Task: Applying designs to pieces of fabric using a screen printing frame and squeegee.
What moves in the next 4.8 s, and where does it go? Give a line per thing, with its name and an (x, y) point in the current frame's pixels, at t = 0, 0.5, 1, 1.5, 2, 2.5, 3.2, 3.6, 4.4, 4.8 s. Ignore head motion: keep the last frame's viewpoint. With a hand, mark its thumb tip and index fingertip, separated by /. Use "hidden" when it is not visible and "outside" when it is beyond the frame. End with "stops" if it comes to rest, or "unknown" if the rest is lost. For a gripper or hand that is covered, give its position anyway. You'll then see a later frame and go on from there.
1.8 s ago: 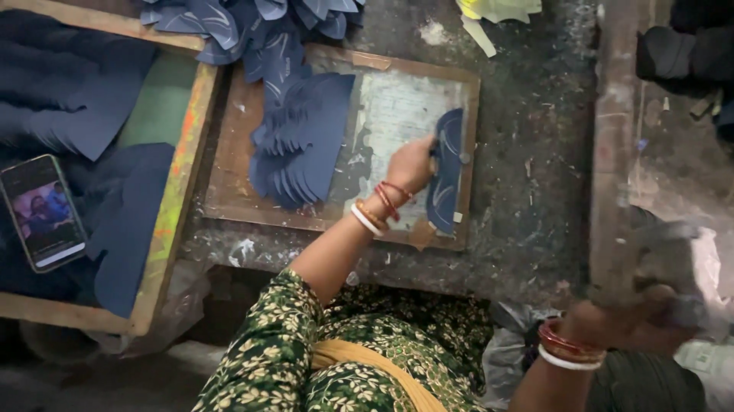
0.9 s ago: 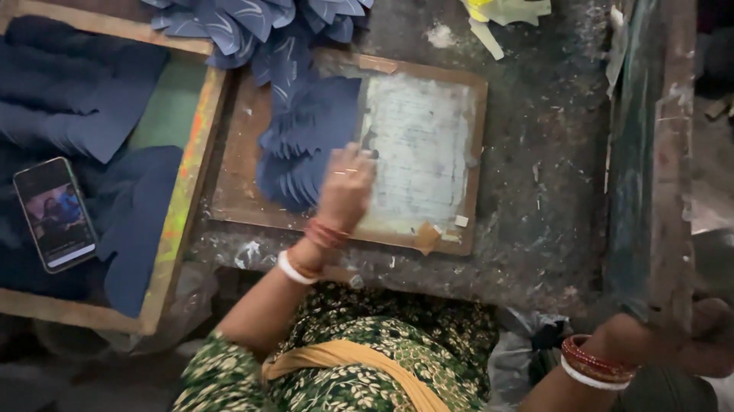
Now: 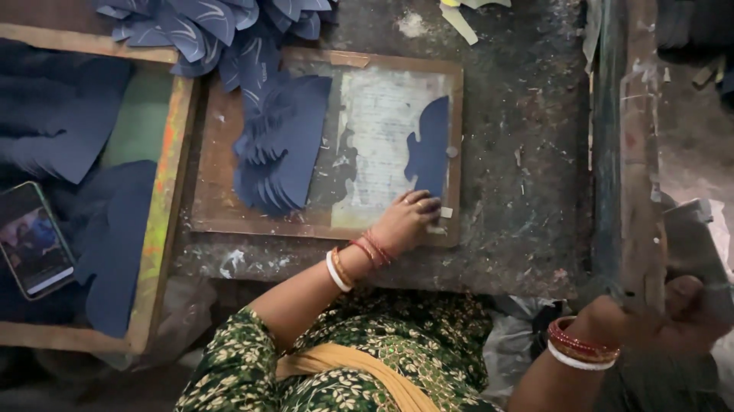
wooden screen printing frame: (625, 143) (525, 118) (497, 137) (502, 126) (627, 115) (622, 134) (631, 131) (599, 128) (625, 122) (636, 137)
small flat squeegee: (694, 252) (516, 236) (434, 119) (462, 241) (692, 238) (695, 242) (701, 249) (639, 230) (684, 239) (710, 243)
navy fabric cutout: (429, 149) (425, 155) (427, 159) (429, 163) (430, 166) hidden hidden hidden hidden hidden
navy fabric cutout: hidden hidden hidden hidden hidden (295, 144) (424, 149) (424, 163) (434, 91) (422, 151)
left hand: (426, 225)/(438, 211) (418, 256)/(428, 251) (394, 270)/(371, 258) (415, 276)/(400, 265) (425, 156)/(422, 136) (319, 218)/(317, 208) (424, 226)/(433, 215) (423, 242)/(432, 232) (434, 156)/(440, 149) (416, 222)/(433, 207)
right hand: (684, 288)/(700, 270) (501, 235)/(509, 229) (445, 132)/(429, 120) (468, 250)/(466, 236) (671, 283)/(674, 272) (660, 272)/(660, 267) (689, 284)/(695, 280) (630, 235)/(627, 252) (680, 272)/(673, 270) (703, 274)/(703, 269)

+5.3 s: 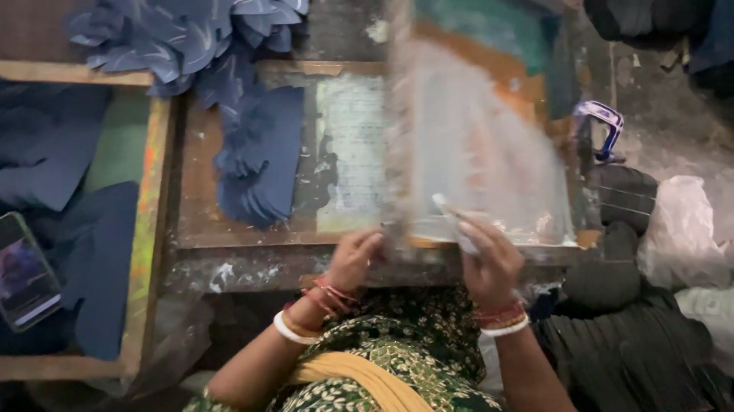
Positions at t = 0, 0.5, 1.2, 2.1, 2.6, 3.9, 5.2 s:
wooden screen printing frame: (487, 126) (470, 132) (464, 131) (592, 111) hidden (592, 130) (472, 126)
small flat squeegee: (454, 222) (427, 224) (407, 225) hidden hidden (661, 217) (429, 219)
navy fabric cutout: hidden hidden hidden hidden (321, 185) (393, 133) hidden
left hand: (388, 247)/(398, 257) (372, 265)/(355, 256) (370, 267)/(355, 258) (371, 118)/(374, 111) (344, 239)/(345, 226) (402, 203)/(410, 187) (382, 260)/(351, 253)
right hand: (462, 239)/(466, 224) (434, 233)/(433, 217) (420, 234)/(400, 225) (653, 235)/(651, 228) unknown

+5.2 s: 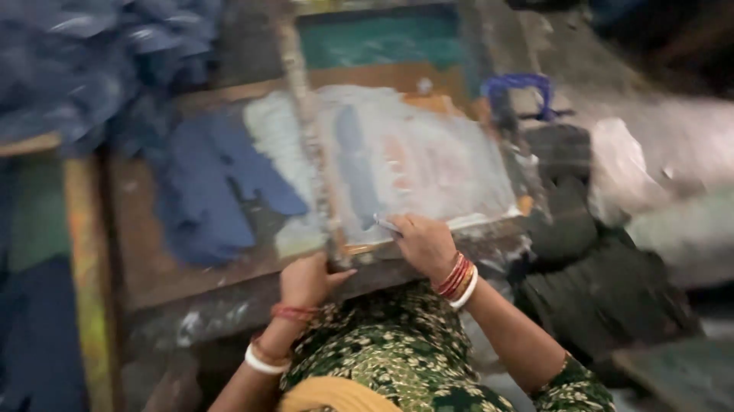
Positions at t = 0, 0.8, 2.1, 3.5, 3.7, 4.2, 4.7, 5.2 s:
wooden screen printing frame: (411, 126) (397, 121) (505, 95) (398, 126) (397, 126) (394, 121) (484, 83) (507, 87)
small flat squeegee: (388, 225) (377, 239) (581, 176) (333, 136) (331, 123) (382, 222) (564, 162) hidden
navy fabric cutout: (262, 169) (262, 169) (306, 145) hidden hidden hidden (360, 161) hidden
left hand: (352, 274)/(321, 274) (349, 274)/(318, 272) (343, 197)/(339, 184) (345, 272)/(320, 273) (345, 274)/(318, 275) (357, 276)/(343, 269) (343, 157)/(338, 148) (248, 247)/(240, 231)
right hand: (400, 225)/(396, 212) (387, 249)/(371, 240) (586, 228)/(596, 213) (348, 148)/(335, 140) (344, 135)/(326, 126) (389, 236)/(385, 222) (569, 194)/(570, 192) (590, 198)/(595, 193)

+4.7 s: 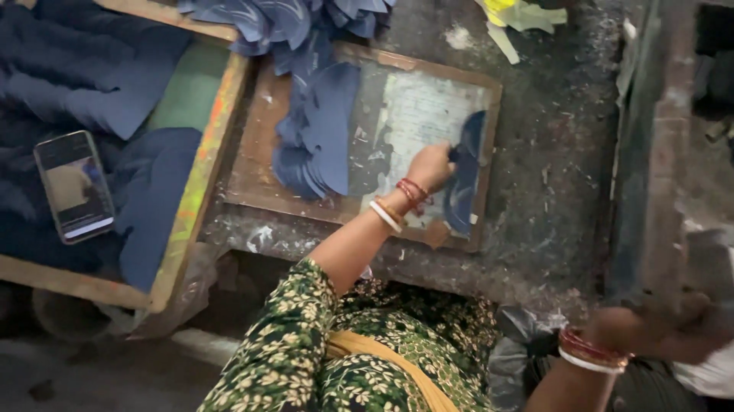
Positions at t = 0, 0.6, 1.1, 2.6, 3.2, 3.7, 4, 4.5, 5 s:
wooden screen printing frame: (654, 154) (655, 168) (674, 167) (534, 153) (535, 150) (663, 158) (679, 171) (669, 178) (685, 173)
small flat squeegee: (705, 269) hidden hidden (474, 107) (470, 236) (718, 276) hidden hidden hidden
navy fabric cutout: (331, 128) (330, 136) (431, 126) hidden hidden (464, 167) (409, 22) hidden hidden
navy fabric cutout: hidden hidden hidden hidden hidden hidden hidden (435, 161) (465, 159)
left hand: (456, 162)/(454, 151) (344, 200)/(344, 183) (436, 198)/(444, 182) (413, 263)/(390, 250) (423, 260)/(403, 249) (451, 156)/(446, 143) (383, 67)/(377, 54) (416, 235)/(440, 216) (448, 237)/(458, 230)
right hand: (697, 303)/(693, 300) (694, 317)/(701, 315) (715, 306)/outside (483, 123)/(478, 111) (480, 259)/(476, 242) (706, 306)/(703, 298) (730, 343)/outside (701, 340)/(721, 327) (715, 355)/outside

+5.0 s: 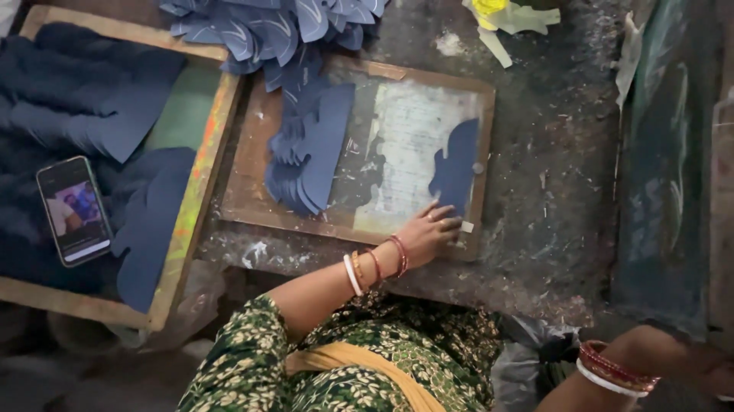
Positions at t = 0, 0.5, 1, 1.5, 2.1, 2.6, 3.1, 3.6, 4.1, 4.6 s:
wooden screen printing frame: (679, 172) (676, 161) (568, 153) (521, 158) (539, 152) (645, 163) (660, 167) (671, 171) (676, 179) (519, 147)
small flat squeegee: hidden hidden (565, 258) (460, 122) (502, 257) (705, 275) (717, 278) (729, 280) outside (532, 225)
navy fabric cutout: hidden hidden hidden hidden hidden hidden (329, 149) (463, 121) (455, 157) hidden
left hand: (445, 245)/(455, 238) (443, 236)/(461, 226) (449, 273)/(460, 268) (409, 272)/(384, 261) (439, 283)/(423, 264) (444, 160)/(447, 153) (351, 231)/(349, 215) (463, 189)/(468, 186) (442, 239)/(456, 230) (408, 269)/(381, 258)
right hand: (721, 358)/outside (720, 336)/outside (527, 260)/(535, 247) (475, 141)/(464, 124) (501, 261)/(503, 249) (699, 308)/(695, 297) unknown

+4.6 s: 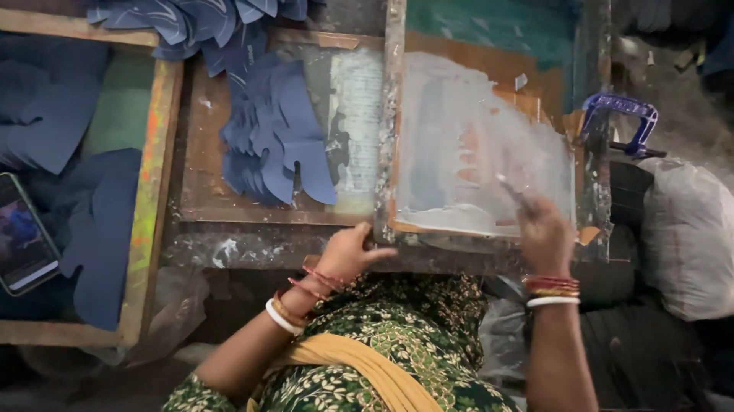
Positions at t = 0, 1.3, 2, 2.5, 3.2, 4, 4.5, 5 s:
wooden screen printing frame: (495, 114) (519, 119) (642, 126) (642, 124) (644, 121) (501, 129) (501, 119) (619, 110)
small flat squeegee: (515, 195) (509, 221) hidden hidden hidden (434, 98) (442, 216) (677, 221)
navy fabric cutout: (305, 135) (305, 135) (305, 135) (412, 118) (427, 135) hidden hidden (426, 151)
left hand: (393, 253)/(366, 244) (432, 262)/(418, 241) (326, 63)/(320, 59) (425, 185)/(434, 168) (426, 212)/(443, 196) (398, 253)/(373, 243) (408, 249)/(384, 241) (416, 140)/(409, 135)
right hand: (517, 206)/(521, 209) (508, 225)/(511, 215) (679, 279)/(693, 271) unknown

